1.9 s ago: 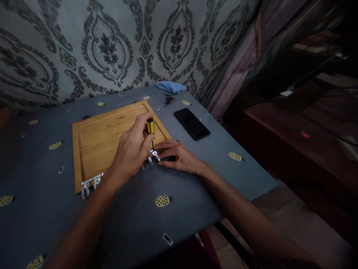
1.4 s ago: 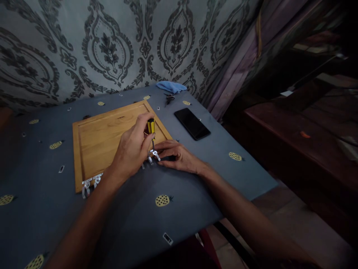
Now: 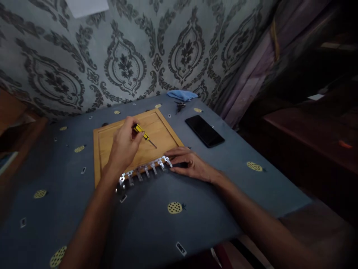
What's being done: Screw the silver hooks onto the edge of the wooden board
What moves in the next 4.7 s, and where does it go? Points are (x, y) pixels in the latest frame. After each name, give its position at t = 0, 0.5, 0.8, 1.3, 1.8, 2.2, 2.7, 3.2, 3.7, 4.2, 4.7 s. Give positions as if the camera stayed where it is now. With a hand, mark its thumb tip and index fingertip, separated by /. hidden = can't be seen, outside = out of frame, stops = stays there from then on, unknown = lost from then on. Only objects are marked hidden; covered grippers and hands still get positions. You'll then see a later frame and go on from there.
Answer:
yellow and black screwdriver: (145, 135) (134, 155) stops
left hand: (141, 133)/(140, 126) (121, 137)/(123, 136) (100, 133)/(104, 131) unknown

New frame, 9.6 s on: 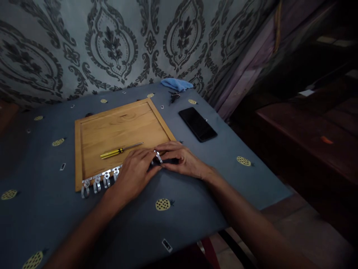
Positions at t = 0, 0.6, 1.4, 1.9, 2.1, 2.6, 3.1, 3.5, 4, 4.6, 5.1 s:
left hand: (160, 165)/(159, 156) (157, 164)/(159, 155) (160, 163)/(159, 157) (160, 161)/(159, 157) (160, 160)/(158, 158) (160, 159)/(159, 156) stops
right hand: (159, 166)/(154, 161) (160, 166)/(154, 161) (162, 159)/(163, 160) (164, 160)/(162, 162) (166, 160)/(163, 163) (171, 163)/(163, 163) (161, 150)/(159, 151) (160, 152)/(156, 152) stops

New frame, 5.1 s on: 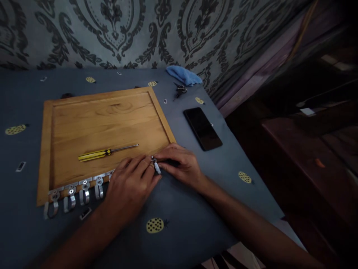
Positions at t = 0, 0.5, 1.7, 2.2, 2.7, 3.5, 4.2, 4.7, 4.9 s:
yellow and black screwdriver: (108, 152) (108, 152) (108, 152) (108, 152) (108, 152) (108, 152) (99, 151) (127, 107) (190, 126)
right hand: (156, 163)/(150, 158) (155, 163)/(151, 161) (159, 165)/(155, 163) (158, 164)/(153, 164) (157, 163)/(152, 164) (158, 163)/(151, 162) (98, 155)/(92, 153) (109, 106)/(116, 110) (217, 105)/(193, 118)

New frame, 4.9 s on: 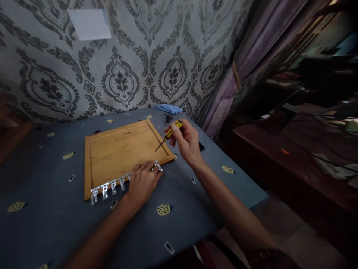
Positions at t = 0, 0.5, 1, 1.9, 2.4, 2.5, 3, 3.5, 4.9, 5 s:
yellow and black screwdriver: (169, 134) (172, 147) (170, 149) (160, 147) (157, 149) (157, 148) (159, 149) (160, 150) stops
right hand: (170, 123)/(169, 130) (175, 138)/(172, 142) (171, 140)/(169, 144) (151, 147)/(157, 147) (147, 150)/(157, 148) (147, 150)/(158, 148) (154, 149)/(154, 149) (155, 150)/(154, 148) (156, 148)/(158, 148) (156, 148)/(158, 148)

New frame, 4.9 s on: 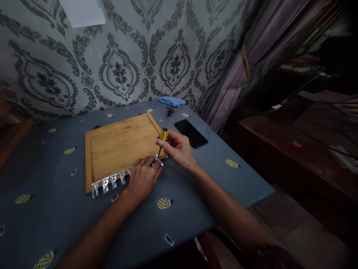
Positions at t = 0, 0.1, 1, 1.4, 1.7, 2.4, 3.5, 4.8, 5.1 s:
right hand: (155, 141)/(158, 142) (155, 142)/(158, 142) (151, 147)/(157, 147) (153, 146)/(155, 142) (152, 147)/(155, 144) (152, 147)/(157, 144) (156, 138)/(165, 139) (155, 144)/(156, 140) (155, 145)/(156, 140)

